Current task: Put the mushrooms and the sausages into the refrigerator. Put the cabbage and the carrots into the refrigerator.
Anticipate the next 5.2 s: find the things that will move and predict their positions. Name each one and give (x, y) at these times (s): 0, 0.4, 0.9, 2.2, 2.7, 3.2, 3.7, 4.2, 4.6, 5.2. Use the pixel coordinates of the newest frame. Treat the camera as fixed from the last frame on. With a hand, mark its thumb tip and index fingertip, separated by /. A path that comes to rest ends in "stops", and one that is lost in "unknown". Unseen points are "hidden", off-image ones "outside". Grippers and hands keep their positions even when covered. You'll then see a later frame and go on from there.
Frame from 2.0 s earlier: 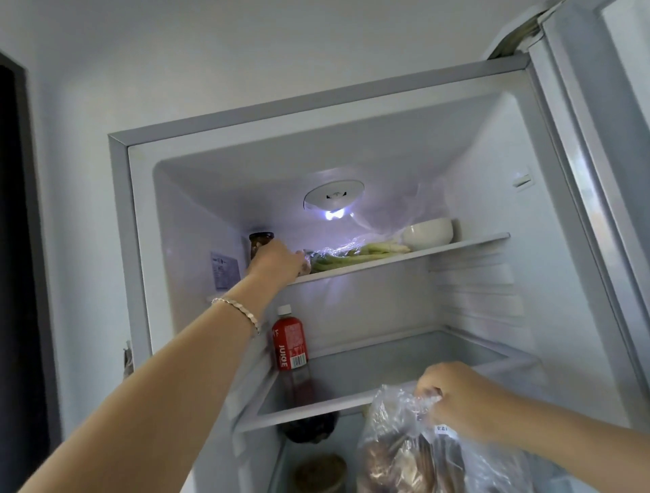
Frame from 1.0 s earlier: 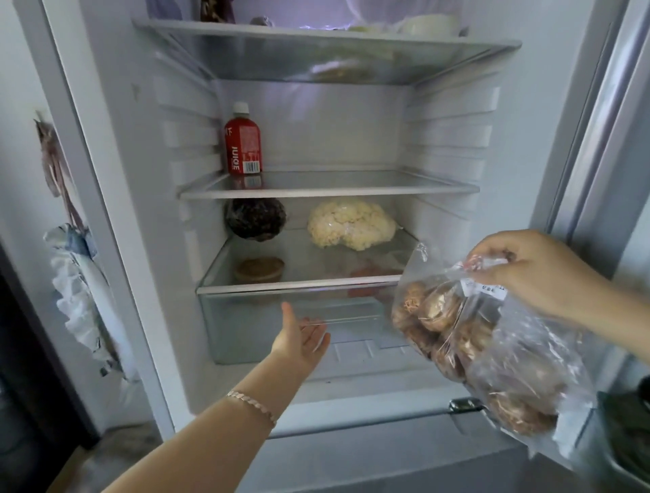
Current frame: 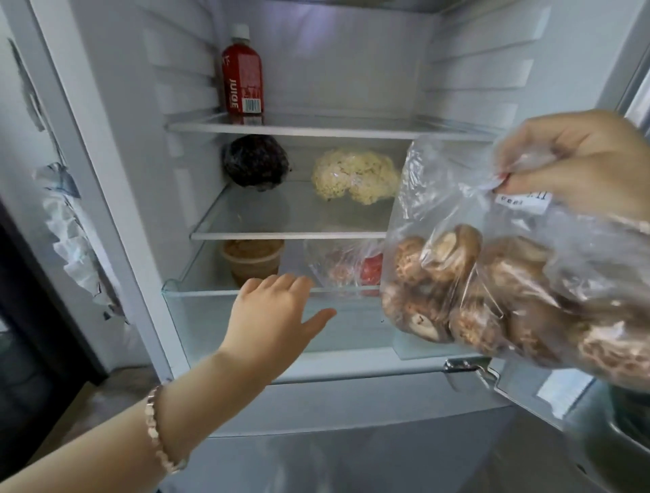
clear bag of mushrooms: (503, 285) (398, 213) (378, 297) (370, 237) (370, 237) (370, 237) (370, 237) hidden hidden hidden
clear fridge drawer: (340, 325) (346, 346) (346, 346) (348, 346) (338, 289) (335, 271) (346, 273) hidden hidden hidden
left hand: (332, 315)/(303, 306) (334, 329)/(309, 333) (307, 290)/(308, 293) (373, 325)/(349, 324) (350, 267)/(323, 255) (335, 248)/(320, 215) (283, 306)/(281, 279) unknown
right hand: (479, 201)/(482, 180) (376, 134)/(383, 110) (350, 288)/(335, 279) (397, 342)/(480, 327) (361, 286)/(444, 273) (355, 266)/(430, 253) (335, 323)/(326, 314) outside unknown

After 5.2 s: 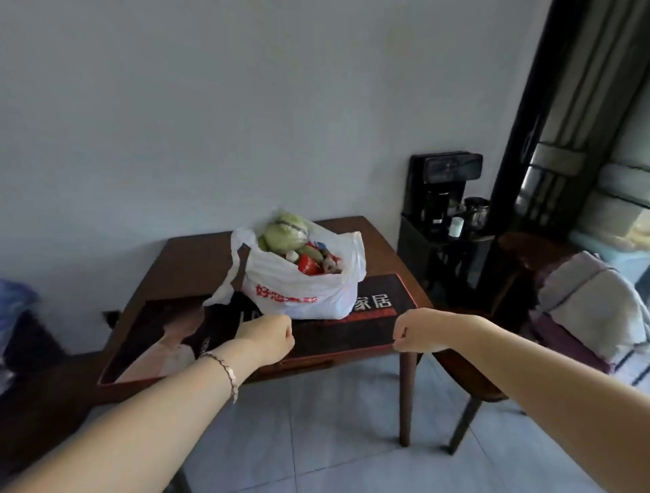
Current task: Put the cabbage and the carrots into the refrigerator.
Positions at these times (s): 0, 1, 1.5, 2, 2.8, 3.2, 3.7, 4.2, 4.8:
wrapped green cabbage: (286, 234) (278, 209) (278, 209) (277, 211) (274, 180) (318, 165) (581, 264) hidden hidden
plastic-wrapped carrot: hidden (324, 254) (320, 227) (307, 231) (314, 220) (402, 209) outside hidden hidden
left hand: (288, 330)/(287, 340) (293, 228)/(274, 210) (295, 228)/(274, 216) (291, 221)/(274, 221) (280, 203)/(275, 190) (322, 191)/(321, 172) (567, 294)/(577, 253) unknown
right hand: (392, 340)/(398, 342) (315, 266)/(319, 252) (311, 230)/(313, 228) (297, 230)/(299, 225) (297, 225)/(298, 217) (386, 212)/(389, 213) outside unknown

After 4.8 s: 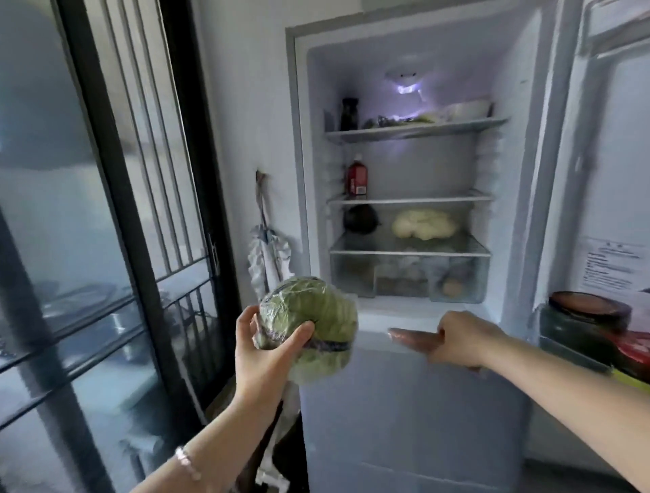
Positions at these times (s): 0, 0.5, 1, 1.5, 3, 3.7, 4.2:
wrapped green cabbage: (308, 327) (356, 223) (368, 227) (371, 225) hidden (369, 205) (370, 220)
plastic-wrapped carrot: (427, 343) (416, 225) (418, 221) (421, 195) (359, 123) stops
left hand: (312, 326)/(270, 299) (359, 218)/(336, 206) (365, 209)/(349, 209) (367, 235)/(353, 212) (356, 132)/(350, 141) (354, 126)/(350, 122) (351, 228)/(347, 207)
right hand: (416, 352)/(444, 357) (411, 234)/(424, 230) (413, 230)/(425, 226) (417, 207)/(424, 199) (355, 125)/(348, 117) (364, 103)/(366, 98) (375, 219)/(396, 210)

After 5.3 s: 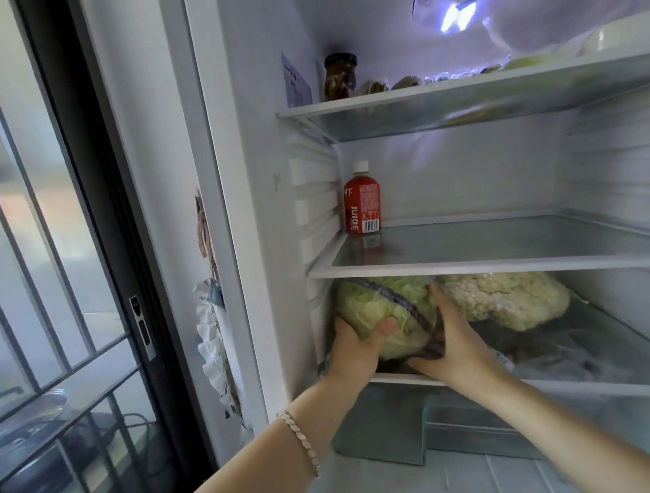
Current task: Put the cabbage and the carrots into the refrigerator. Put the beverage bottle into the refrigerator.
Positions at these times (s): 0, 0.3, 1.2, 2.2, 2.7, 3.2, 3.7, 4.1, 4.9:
left hand: (399, 314)/(357, 306) (382, 369)/(360, 342) unknown
right hand: (398, 365)/(420, 277) (422, 365)/(418, 318) unknown

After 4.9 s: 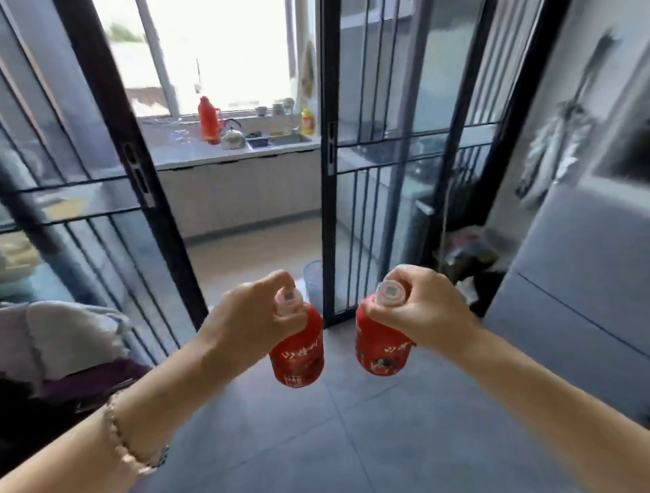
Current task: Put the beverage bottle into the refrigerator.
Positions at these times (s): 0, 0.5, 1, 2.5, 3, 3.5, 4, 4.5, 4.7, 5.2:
red juice bottle: (384, 333) (569, 239) outside outside outside outside stops
red juice bottle: (297, 344) (503, 207) (649, 134) outside outside outside outside outside outside outside
left hand: (307, 301)/(299, 286) (526, 186)/(518, 181) outside outside outside outside outside outside outside outside
right hand: (357, 304)/(380, 301) (557, 203)/(580, 207) outside outside outside outside outside outside outside outside

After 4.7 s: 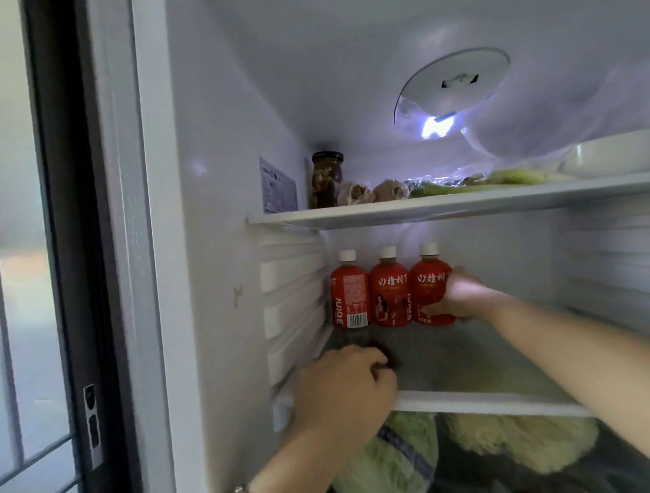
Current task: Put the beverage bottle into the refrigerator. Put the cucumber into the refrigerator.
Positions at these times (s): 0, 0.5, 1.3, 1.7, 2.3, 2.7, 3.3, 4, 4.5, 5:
red juice bottle: (432, 290) (460, 280) hidden hidden hidden hidden hidden hidden hidden hidden
left hand: (385, 357)/(391, 343) (383, 380)/(372, 350) unknown
right hand: (419, 313)/(439, 286) (404, 351)/(407, 360) unknown

